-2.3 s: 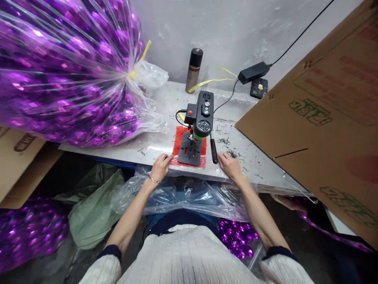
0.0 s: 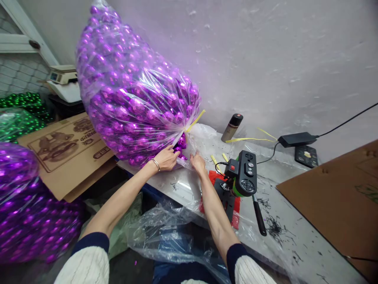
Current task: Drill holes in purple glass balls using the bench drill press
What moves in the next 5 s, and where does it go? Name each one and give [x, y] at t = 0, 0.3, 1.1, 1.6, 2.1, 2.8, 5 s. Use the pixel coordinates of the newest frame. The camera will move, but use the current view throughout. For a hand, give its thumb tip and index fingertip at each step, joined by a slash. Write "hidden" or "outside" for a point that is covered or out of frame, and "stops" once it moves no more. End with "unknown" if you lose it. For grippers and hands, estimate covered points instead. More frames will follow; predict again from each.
large clear bag of purple balls: [135, 95] [136, 93] [136, 99] [137, 99] [137, 99] [167, 125] [139, 105]
empty clear plastic bag: [189, 237] [189, 237] [189, 237] [189, 237] [189, 237] [189, 237] [215, 264]
left hand: [177, 159]/[178, 158] [174, 165]/[181, 155] [125, 158]/[119, 156] unknown

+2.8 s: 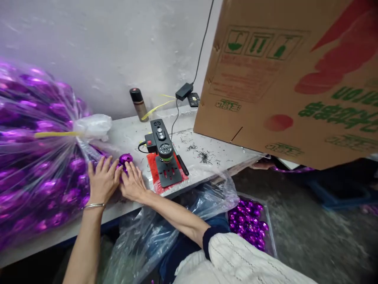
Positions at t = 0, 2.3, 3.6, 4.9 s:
large clear bag of purple balls: [41, 154] outside stops
empty clear plastic bag: [174, 221] [189, 215] [182, 208] [178, 215]
purple glass ball: [125, 161] [125, 161] [123, 164] [152, 192]
left hand: [120, 170]/[120, 164] [180, 217]/[178, 208] [125, 157]/[128, 155] [150, 192]/[145, 183]

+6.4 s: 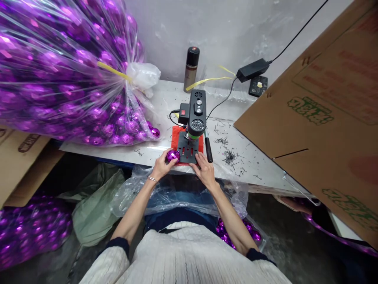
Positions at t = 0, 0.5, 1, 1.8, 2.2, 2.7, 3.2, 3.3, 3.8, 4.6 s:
black drill press lever: [209, 150] [209, 150] [209, 150] [209, 150] [209, 150] [207, 155] [202, 159] [203, 159] [202, 160] [209, 155]
purple glass ball: [172, 157] [167, 158] [177, 166] [182, 147] [188, 147] [190, 148] [189, 148] [190, 147] [189, 148] [189, 170]
left hand: [176, 159]/[173, 151] [171, 161]/[167, 150] [177, 169]/[174, 155] [186, 149]/[179, 142] [194, 153]/[187, 141] [194, 154]/[188, 141] [194, 154]/[188, 142] [195, 154]/[188, 142] [194, 153]/[188, 141] [193, 179]/[187, 160]
right hand: [191, 164]/[193, 156] [191, 170]/[192, 160] [177, 172]/[182, 159] [183, 192]/[179, 187] [188, 190]/[183, 184] [196, 158]/[198, 150] [198, 158]/[195, 161] [197, 159]/[195, 161] [198, 160]/[195, 162] [204, 146]/[200, 154]

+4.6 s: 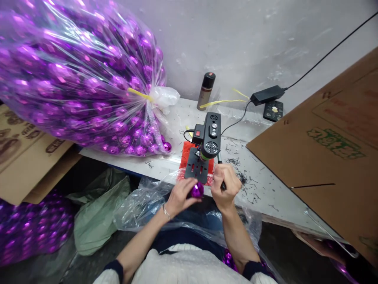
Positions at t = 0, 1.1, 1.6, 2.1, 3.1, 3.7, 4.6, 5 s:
black drill press lever: [223, 180] [219, 181] [221, 179] [223, 178] [215, 183] [214, 183] [224, 178] [219, 181]
purple glass ball: [167, 147] [168, 154] [183, 163] [195, 162] [199, 165] [199, 165] [199, 165] [192, 204]
left hand: [200, 200]/[196, 178] [164, 152]/[166, 149] [184, 162]/[180, 156] [199, 167]/[194, 157] [202, 172]/[198, 158] [202, 172]/[198, 158] [201, 172]/[197, 158] [196, 218]/[196, 195]
right hand: [217, 169]/[212, 177] [214, 172]/[210, 181] [216, 170]/[211, 178] [218, 168]/[213, 175] [210, 178]/[205, 181] [211, 180]/[205, 183] [218, 169]/[211, 176] [214, 172]/[209, 179]

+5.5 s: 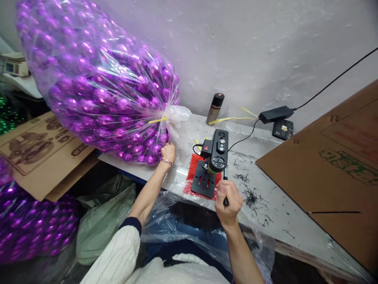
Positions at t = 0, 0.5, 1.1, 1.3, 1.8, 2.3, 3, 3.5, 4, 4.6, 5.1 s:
purple glass ball: [168, 147] [176, 152] [179, 155] [179, 154] [183, 170] [203, 177] [207, 177] [207, 177] [207, 177] [203, 209] hidden
left hand: [172, 147]/[170, 147] [180, 156]/[179, 151] [182, 156]/[179, 149] [183, 156]/[176, 149] [180, 166]/[181, 162] [206, 181]/[201, 171] [209, 184]/[205, 170] [209, 184]/[205, 171] [209, 184]/[205, 171] [206, 222]/[205, 200] [172, 152]/[176, 150]
right hand: [222, 186]/[216, 192] [222, 186]/[216, 193] [221, 186]/[216, 194] [221, 186]/[216, 193] [221, 186]/[217, 194] [222, 186]/[216, 192] [218, 191]/[212, 195] [218, 193]/[213, 196] [216, 194]/[211, 196] [224, 185]/[217, 190] [221, 186]/[215, 193]

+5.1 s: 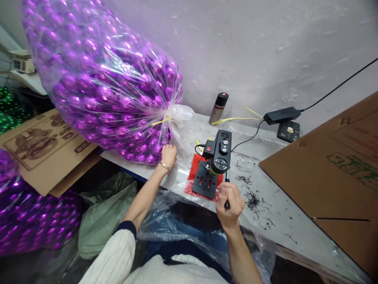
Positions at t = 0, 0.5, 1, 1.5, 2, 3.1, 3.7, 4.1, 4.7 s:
black drill press lever: [227, 198] [228, 198] [233, 196] [232, 196] [223, 199] [218, 200] [228, 198] stops
purple glass ball: [176, 152] [179, 153] [200, 175] [207, 178] [208, 179] [207, 180] [202, 222] hidden hidden
left hand: [174, 152]/[178, 150] [179, 155]/[177, 147] [204, 181]/[200, 170] [210, 186]/[206, 172] [210, 186]/[207, 172] [210, 185]/[207, 172] [204, 235]/[208, 215] [173, 148]/[177, 142] [170, 139]/[168, 133]
right hand: [223, 189]/[217, 195] [223, 188]/[218, 195] [227, 186]/[221, 192] [226, 185]/[220, 192] [220, 193]/[214, 197] [215, 196]/[211, 198] [224, 188]/[217, 194] stops

